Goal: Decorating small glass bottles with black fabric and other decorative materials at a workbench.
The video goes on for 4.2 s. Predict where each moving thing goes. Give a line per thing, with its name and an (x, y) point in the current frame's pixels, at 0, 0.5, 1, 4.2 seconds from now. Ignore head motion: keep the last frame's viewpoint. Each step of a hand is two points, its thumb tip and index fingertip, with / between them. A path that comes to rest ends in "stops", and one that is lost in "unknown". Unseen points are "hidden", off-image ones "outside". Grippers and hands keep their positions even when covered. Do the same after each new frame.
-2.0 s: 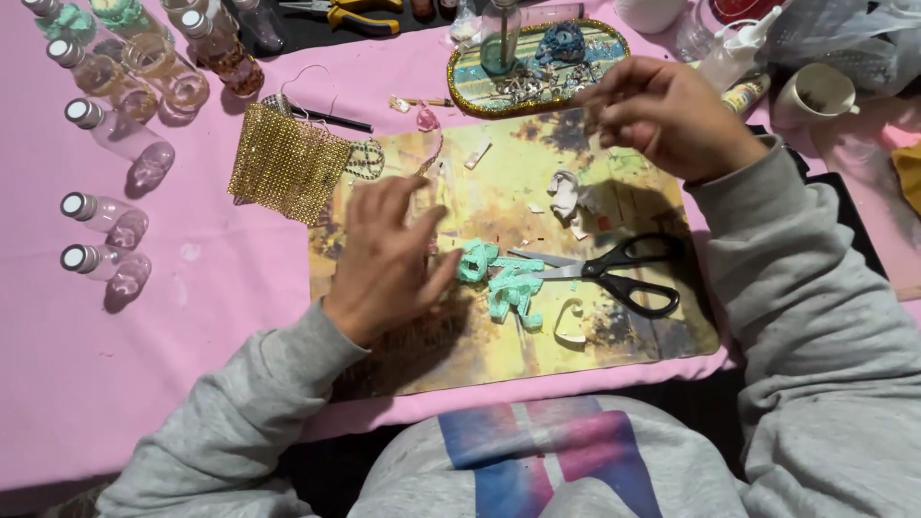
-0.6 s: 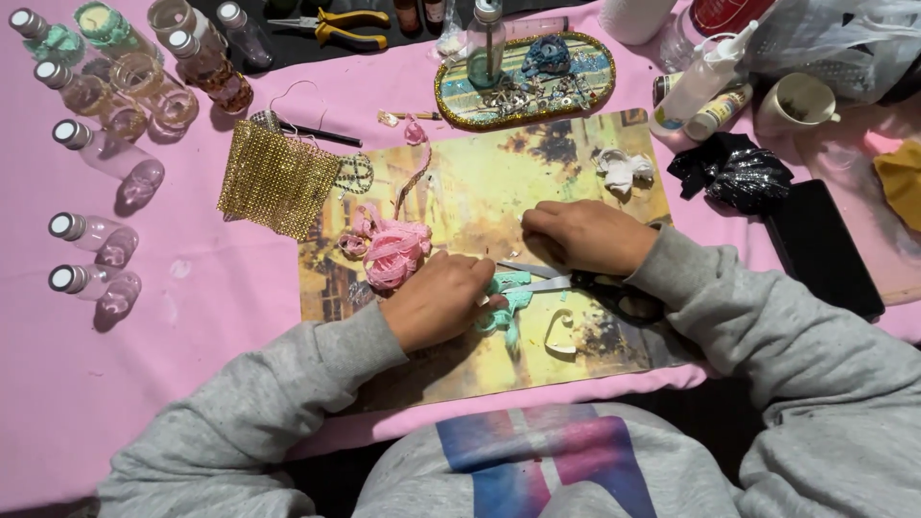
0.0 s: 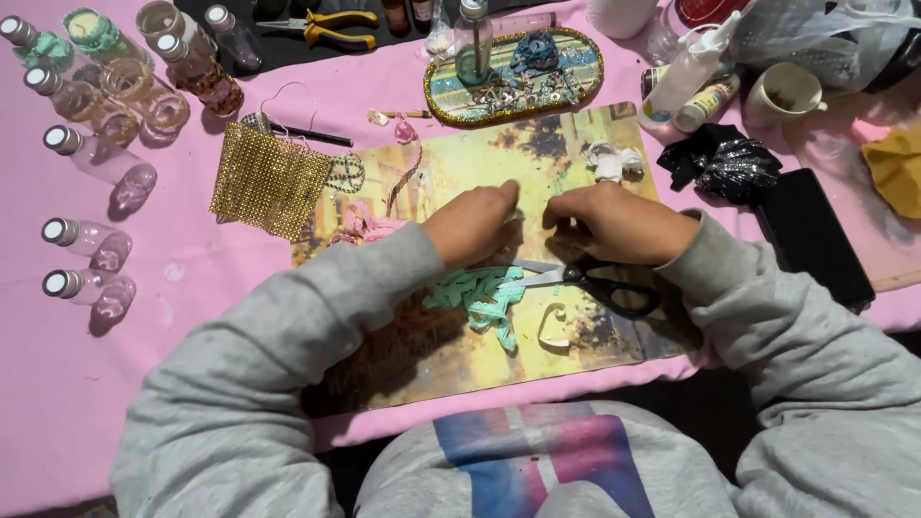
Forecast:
crumpled white scrap: (613, 163) (613, 163) (626, 134) (619, 132)
left hand: (514, 224)/(503, 205) (556, 170)/(554, 169) (626, 158)/(614, 127) outside
right hand: (560, 246)/(556, 229) (591, 184)/(600, 177) (631, 157)/(639, 140) (551, 197)/(549, 200)

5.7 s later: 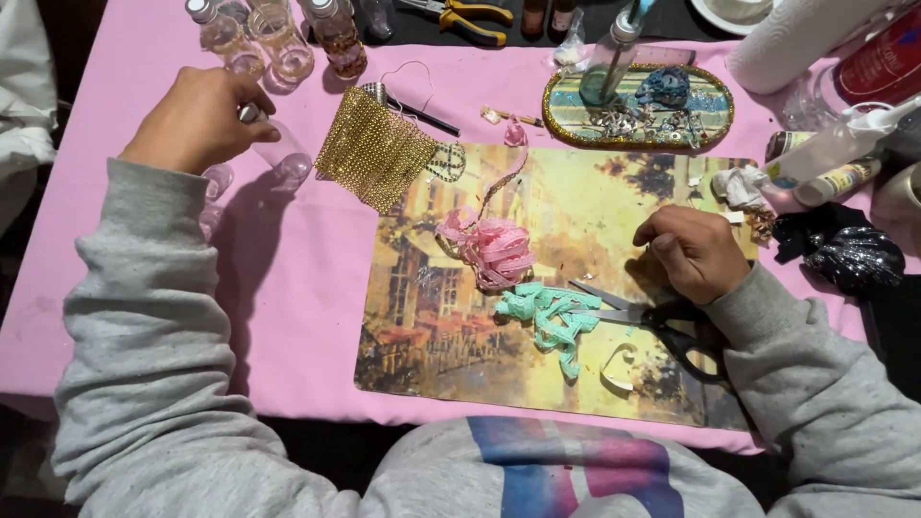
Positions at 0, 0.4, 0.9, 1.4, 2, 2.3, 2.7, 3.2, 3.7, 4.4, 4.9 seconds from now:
clear glass bottle with silver cap: (278, 144) (278, 148) (281, 154) (494, 249) (581, 264) (560, 256) (533, 242) (519, 238) (519, 235) (491, 209) (514, 227)
black glittery fabric: (842, 249) (842, 249) (842, 249) (842, 249) (842, 249) (905, 252) (681, 268) (637, 286) (630, 299) (647, 275) (645, 293)
left hand: (274, 131)/(265, 107) (214, 129)/(166, 81) (283, 162)/(267, 109) (493, 276)/(522, 183) (598, 225)/(606, 212) (583, 203)/(601, 212) (558, 183)/(565, 197) (577, 236)/(559, 194) (556, 248)/(556, 201) (530, 227)/(548, 178) (545, 260)/(577, 210)
right hand: (656, 236)/(646, 240) (655, 238)/(646, 242) (721, 219)/(694, 188) outside (909, 283)/outside outside (656, 211)/(649, 191) (620, 185)/(616, 169) (607, 201)/(577, 181) (646, 187)/(628, 204) (626, 267)/(598, 223)

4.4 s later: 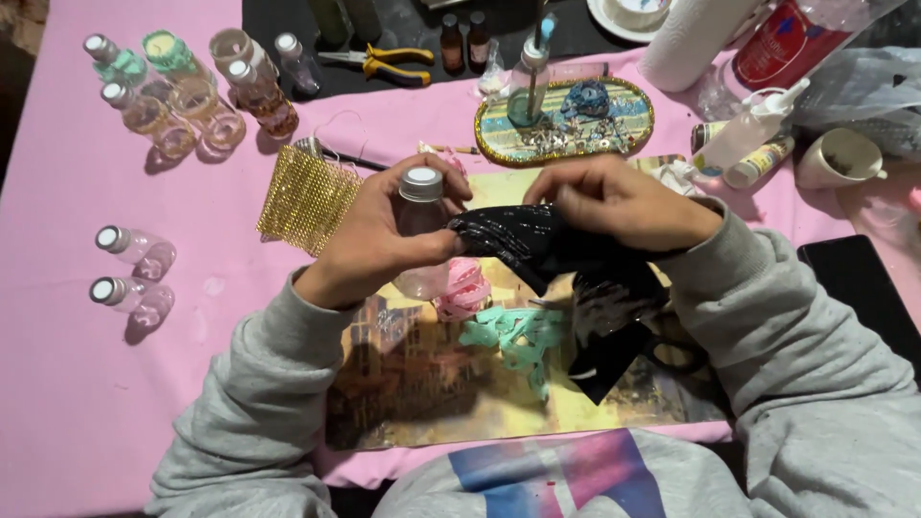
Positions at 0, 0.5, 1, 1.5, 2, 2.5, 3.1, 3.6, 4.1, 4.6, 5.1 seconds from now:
clear glass bottle with silver cap: (423, 235) (447, 248) (447, 252) (456, 258) (455, 260) (456, 263) (480, 248) (496, 222) (503, 216) (519, 194) (498, 232)
black glittery fabric: (564, 270) (561, 288) (566, 298) (557, 291) (575, 300) (565, 302) (574, 335) (579, 322) stops
left hand: (455, 245)/(464, 199) (473, 273)/(494, 223) (478, 278)/(500, 214) (485, 302)/(514, 231) (498, 276)/(506, 222) (508, 272)/(512, 240) (450, 208)/(480, 188) (260, 179)/(269, 196) (432, 283)/(479, 271) (446, 243)/(470, 236) (512, 263)/(520, 200)
right hand: (554, 193)/(544, 210) (545, 267)/(517, 232) (555, 225)/(552, 223) (555, 223)/(548, 203) (561, 201)/(516, 200) (554, 268)/(565, 250) (492, 317)/(496, 283) (507, 279)/(506, 264) (514, 276)/(515, 249) (525, 254)/(520, 231) (520, 298)/(507, 236)

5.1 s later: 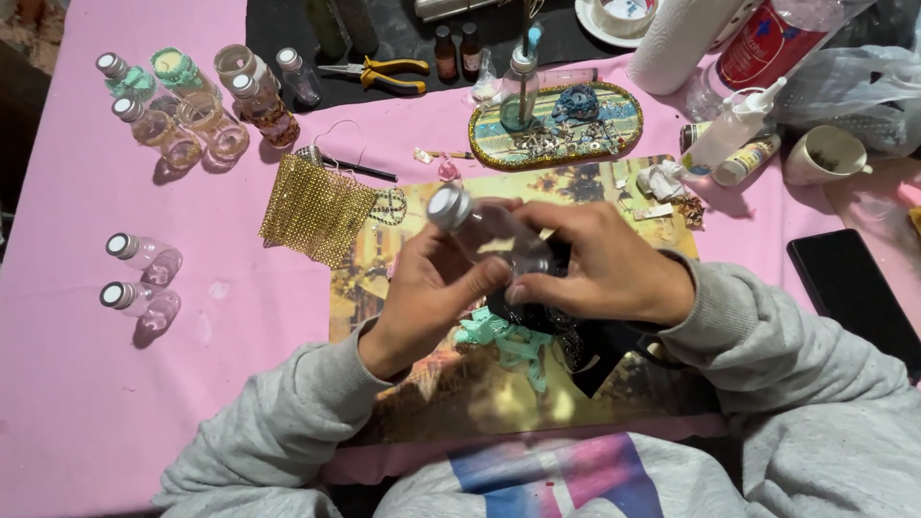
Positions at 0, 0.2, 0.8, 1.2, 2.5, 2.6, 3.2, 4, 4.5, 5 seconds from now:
clear glass bottle with silver cap: (489, 237) (472, 216) (498, 242) (489, 239) (494, 243) (494, 241) (502, 251) (504, 260) (504, 265) (499, 258)
black glittery fabric: (576, 331) (564, 305) (547, 302) (539, 300) (547, 294) (547, 294) (557, 300) stops
left hand: (501, 268)/(509, 205) (477, 236)/(478, 186) (489, 255)/(524, 221) (508, 278)/(506, 207) (500, 277)/(505, 218) (500, 279)/(504, 218) (510, 299)/(517, 221) (513, 307)/(516, 229) (511, 317)/(510, 236) (510, 306)/(504, 231)
right hand: (511, 303)/(498, 241) (563, 246)/(587, 210) (537, 256)/(521, 247) (534, 256)/(520, 214) (553, 211)/(547, 185) (550, 212)/(540, 182) (559, 219)/(556, 194) (546, 224)/(544, 197) (519, 235)/(509, 222) (512, 242)/(497, 234)

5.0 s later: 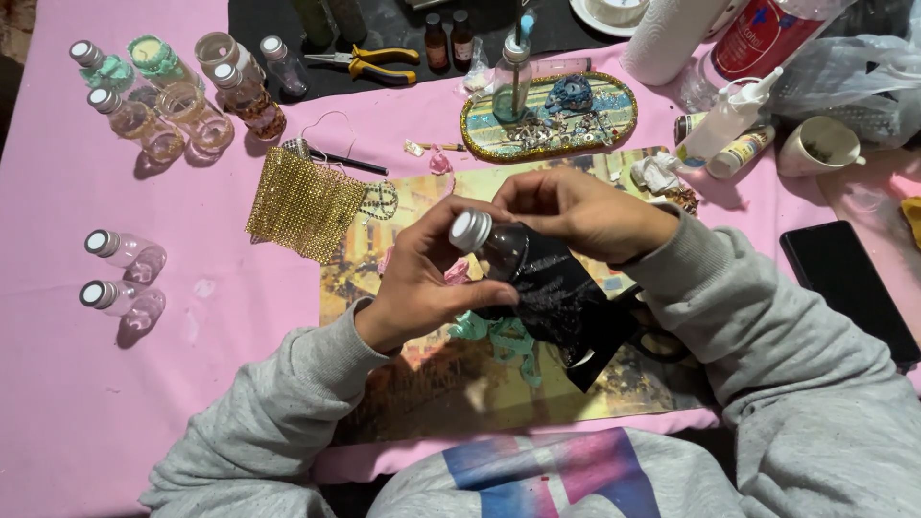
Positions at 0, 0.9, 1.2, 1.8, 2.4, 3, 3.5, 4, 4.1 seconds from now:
clear glass bottle with silver cap: (498, 250) (497, 215) (497, 222) (492, 224) (489, 231) (475, 222) (433, 188) stops
black glittery fabric: (561, 296) (548, 252) (546, 255) (543, 258) (541, 259) (538, 251) (508, 220) (502, 215) (500, 216)
left hand: (510, 299)/(503, 223) (501, 262)/(488, 200) (499, 254)/(491, 208) (498, 257)/(480, 194) (497, 261)/(493, 194) (495, 258)/(481, 190) (462, 218)/(442, 160) (459, 215)/(439, 152) (458, 216)/(436, 154)
right hand: (511, 235)/(495, 226) (533, 225)/(518, 169) (537, 223)/(515, 177) (535, 229)/(511, 183) (533, 233)/(513, 186) (546, 193)/(504, 173) (600, 103)/(563, 116) (552, 169)/(561, 162) (550, 156)/(560, 135)

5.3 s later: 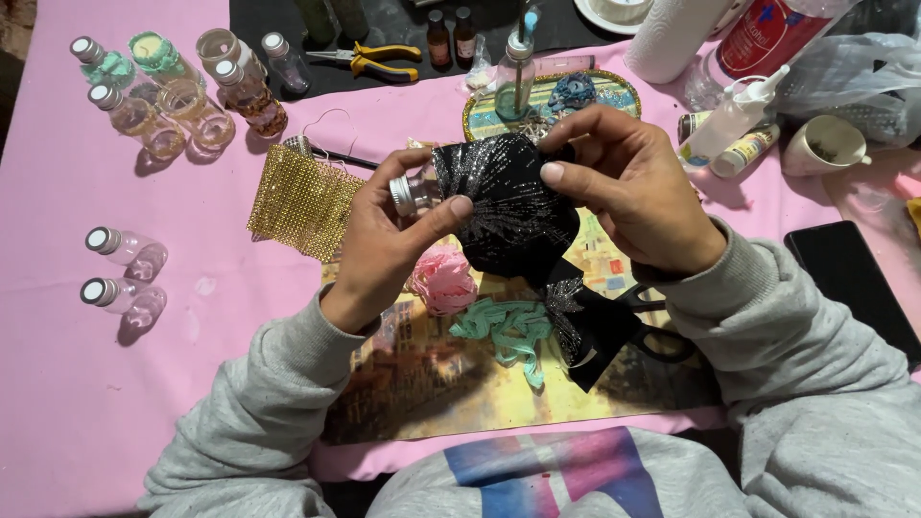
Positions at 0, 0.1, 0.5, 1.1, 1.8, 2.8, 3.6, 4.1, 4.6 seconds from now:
clear glass bottle with silver cap: (436, 191) (440, 200) (447, 207) (451, 206) (445, 204) (443, 199) (447, 219) (489, 243) (491, 241)
black glittery fabric: (515, 222) (513, 219) (519, 224) (520, 223) (514, 225) (518, 222) (516, 224) (553, 284) (553, 294)
left hand: (461, 206)/(446, 162) (458, 202)/(455, 172) (467, 206)/(470, 166) (470, 209)/(474, 177) (463, 202)/(469, 170) (474, 219)/(459, 159) (477, 224)/(462, 172) (505, 278)/(483, 212) (505, 281)/(491, 218)
right hand: (555, 176)/(549, 140) (552, 178)/(547, 150) (548, 173)/(546, 148) (548, 166)/(546, 147) (547, 173)/(541, 149) (559, 167)/(557, 153) (544, 175)/(558, 156) (522, 232)/(505, 218) (541, 248)/(553, 233)

